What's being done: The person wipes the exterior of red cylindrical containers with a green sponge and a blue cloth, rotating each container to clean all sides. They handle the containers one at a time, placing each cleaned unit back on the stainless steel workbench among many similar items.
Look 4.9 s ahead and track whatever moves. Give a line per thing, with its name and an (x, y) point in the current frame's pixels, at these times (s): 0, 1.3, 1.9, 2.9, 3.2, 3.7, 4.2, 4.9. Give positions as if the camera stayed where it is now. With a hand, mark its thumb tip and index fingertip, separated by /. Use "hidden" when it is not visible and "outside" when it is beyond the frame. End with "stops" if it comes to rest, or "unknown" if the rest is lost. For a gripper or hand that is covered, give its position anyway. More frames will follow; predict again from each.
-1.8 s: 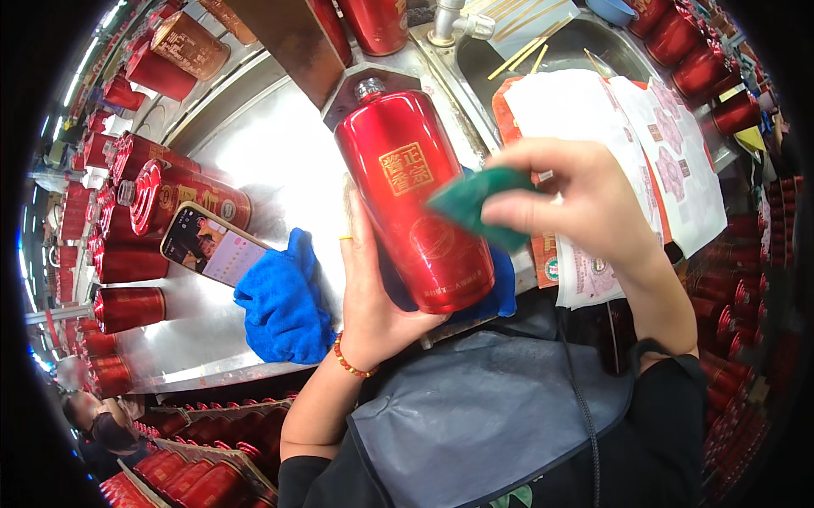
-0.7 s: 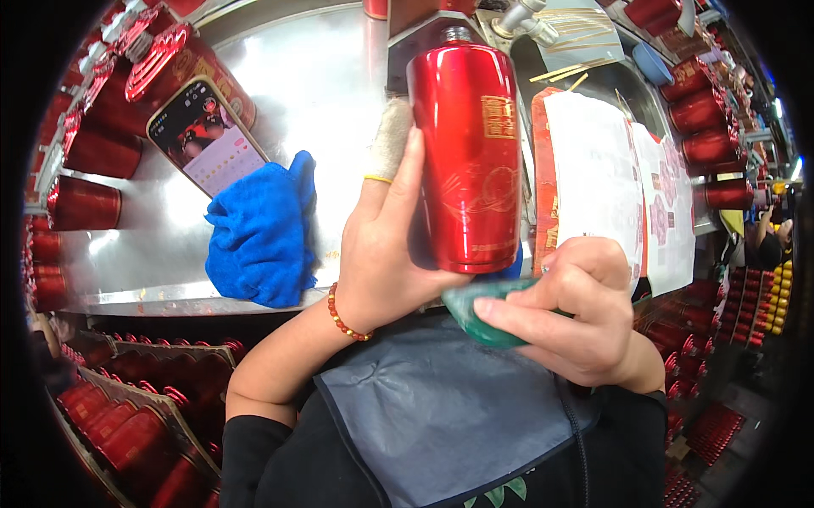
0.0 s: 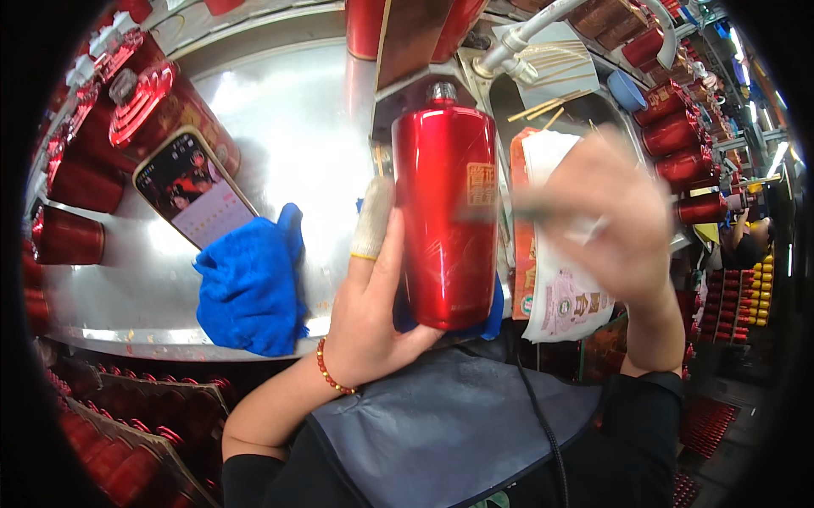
red bottle with gold lettering: (446, 213) (420, 212) (421, 216) (446, 175) stops
flat green scraper: (509, 210) (606, 141) (602, 137) (712, 272) (700, 255) (675, 285) (644, 268) (555, 348)
thin gold decal strip: hidden hidden hidden (630, 258) (618, 239) (569, 253) (527, 308) (484, 300)
left hand: (444, 306)/(402, 200) (421, 329)/(375, 222) (419, 326)/(378, 223) (547, 295)/(556, 282) (523, 270)/(542, 258) (450, 248)/(482, 253) (463, 295)/(486, 299) (426, 297)/(441, 278)
right hand: (536, 196)/(521, 177) (587, 107)/(591, 127) (583, 120)/(588, 121) (717, 182)/(685, 211) (700, 182)/(678, 208) (638, 258)/(642, 256) (626, 228)/(632, 207) (504, 313)/(498, 306)

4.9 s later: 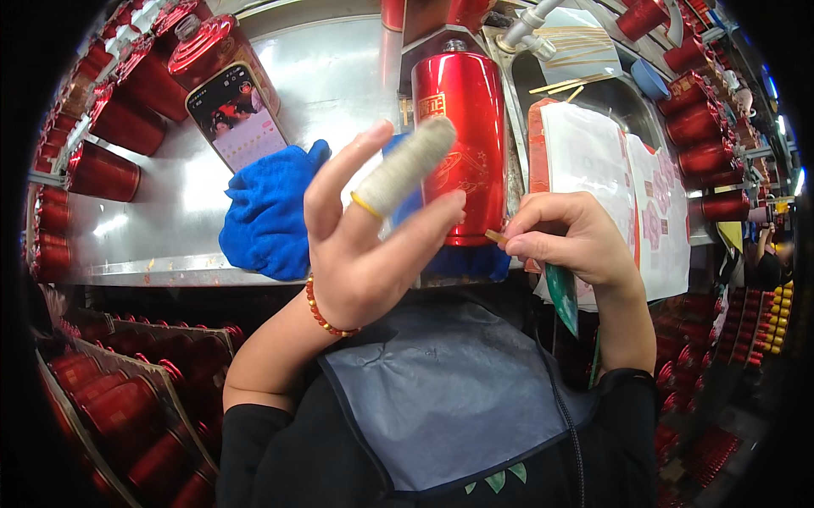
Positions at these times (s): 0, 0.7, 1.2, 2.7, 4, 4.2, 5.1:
flat green scraper: (562, 292) (652, 316) (590, 313) (554, 293) stops
thin gold decal strip: (492, 236) (594, 243) hidden (478, 248) (477, 248) (465, 250) (467, 250)
left hand: (435, 221)/(447, 194) (446, 238)/(408, 132) (451, 248)/(408, 140) (452, 245)/(407, 145) (452, 248)/(407, 157) (457, 282)/(480, 263) (465, 243)/(439, 150)
right hand: (511, 250)/(507, 244) (657, 280)/(660, 269) (547, 282)/(545, 269) (496, 246)/(512, 251) (501, 242)/(516, 247) stops

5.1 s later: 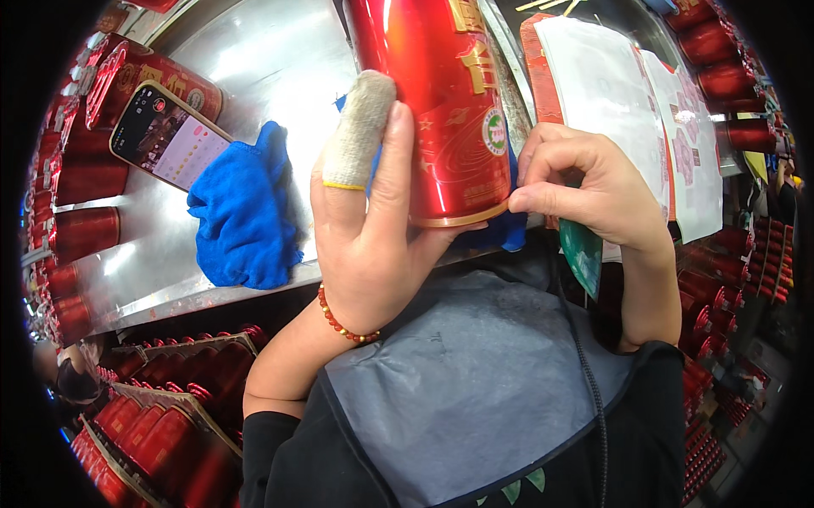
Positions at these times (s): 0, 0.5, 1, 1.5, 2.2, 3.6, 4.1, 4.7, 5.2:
flat green scraper: (581, 251) (578, 253) (580, 255) (579, 252) (584, 249) (572, 257) (574, 262) (565, 261) (564, 260)
thin gold decal strip: (468, 218) (476, 216) (481, 216) (462, 220) (487, 214) (472, 218) (458, 219) (472, 218) (477, 215)
left hand: (466, 208)/(399, 101) (441, 259)/(435, 217) (464, 203)/(486, 130) (436, 216)/(384, 131) (479, 198)/(476, 104) (466, 206)/(452, 113) (449, 212)/(379, 113) (441, 221)/(383, 125) (458, 221)/(393, 120)
right hand: (513, 205)/(532, 205) (511, 205)/(529, 205) (508, 205)/(525, 206) (513, 200)/(526, 202) (520, 197)/(530, 198) (507, 203)/(519, 206) (509, 206)/(523, 211) (500, 216)/(489, 133) (496, 218)/(483, 130)

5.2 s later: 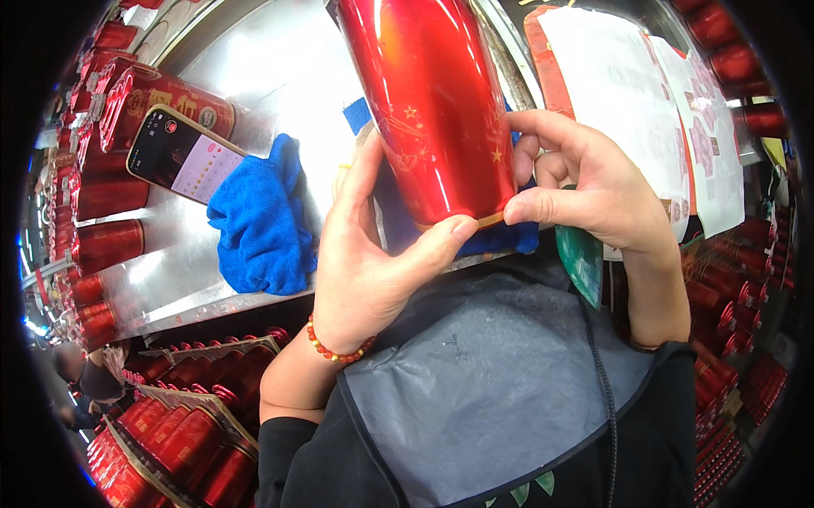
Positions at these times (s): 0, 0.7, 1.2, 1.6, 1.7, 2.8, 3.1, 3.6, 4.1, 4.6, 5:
flat green scraper: (580, 262) (573, 276) (577, 268) (575, 266) (573, 267) (561, 75) (536, 105) (526, 121) (548, 89) (549, 83) (544, 89)
left hand: (469, 225)/(401, 127) (466, 226)/(392, 123) (480, 228)/(394, 124) (479, 227)/(394, 124) (479, 225)/(395, 121) (438, 265)/(458, 248) (437, 267)/(455, 251) stops
right hand: (508, 220)/(493, 131) (503, 222)/(510, 92) (496, 203)/(498, 93) (499, 209)/(496, 93) (499, 210)/(495, 93) (437, 39)/(437, 48) (393, 71)/(421, 32) (382, 73)/(413, 35) (424, 60)/(429, 40) (417, 66)/(420, 34) (408, 62)/(414, 31)

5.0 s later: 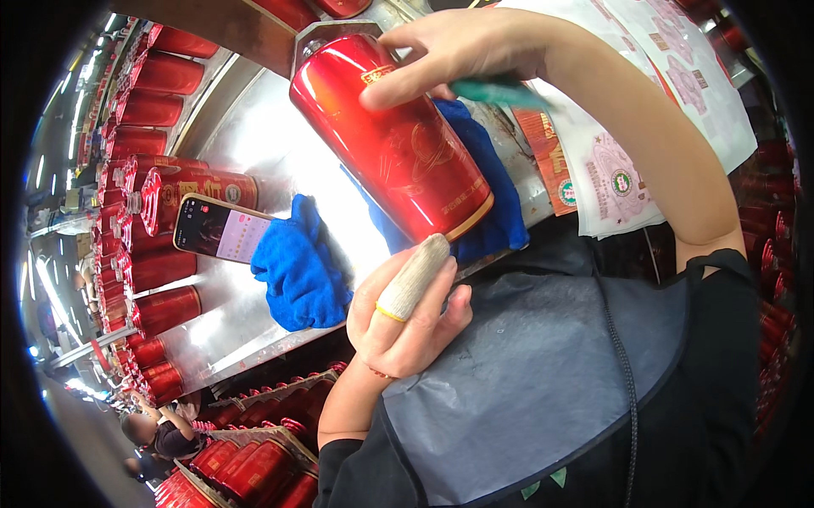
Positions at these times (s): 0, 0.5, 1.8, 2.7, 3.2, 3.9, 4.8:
flat green scraper: (499, 93) (496, 73) (501, 70) (498, 67) (481, 112) (495, 87) (477, 119)
right hand: (364, 118)/(379, 78) (363, 109)/(377, 84) (374, 100)/(383, 84) (364, 110)/(383, 78) (330, 136)/(359, 78) (367, 100)/(389, 92) (339, 135)/(352, 74)

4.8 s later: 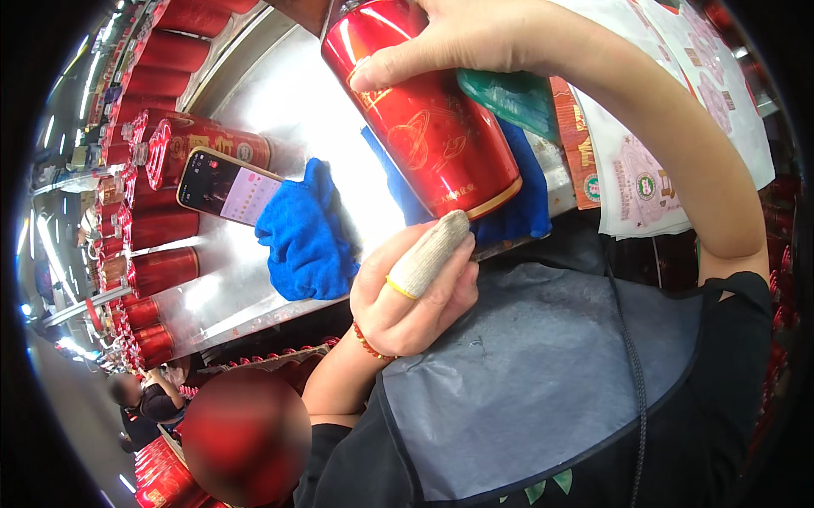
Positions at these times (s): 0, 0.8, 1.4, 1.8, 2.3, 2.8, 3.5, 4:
red bottle with gold lettering: (422, 112) (421, 108) (428, 105) (432, 95) (433, 100) (436, 99) (439, 88) (443, 89)
flat green scraper: (511, 100) (516, 101) (536, 97) (546, 94) (541, 69) (553, 58) (566, 70) (562, 80)
left hand: (456, 260)/(467, 239) (473, 253)/(483, 230) (487, 254)/(486, 232) (507, 247)/(501, 220) (511, 245)/(503, 218) (534, 247)/(521, 223) (485, 205)/(478, 162) (502, 245)/(508, 209)
right hand: (366, 96)/(382, 41) (366, 94)/(382, 28) (414, 83)/(427, 55) (427, 80)/(429, 53) (428, 67)/(430, 45) (435, 68)/(421, 46) (458, 50)/(442, 45) (448, 57)/(436, 26)

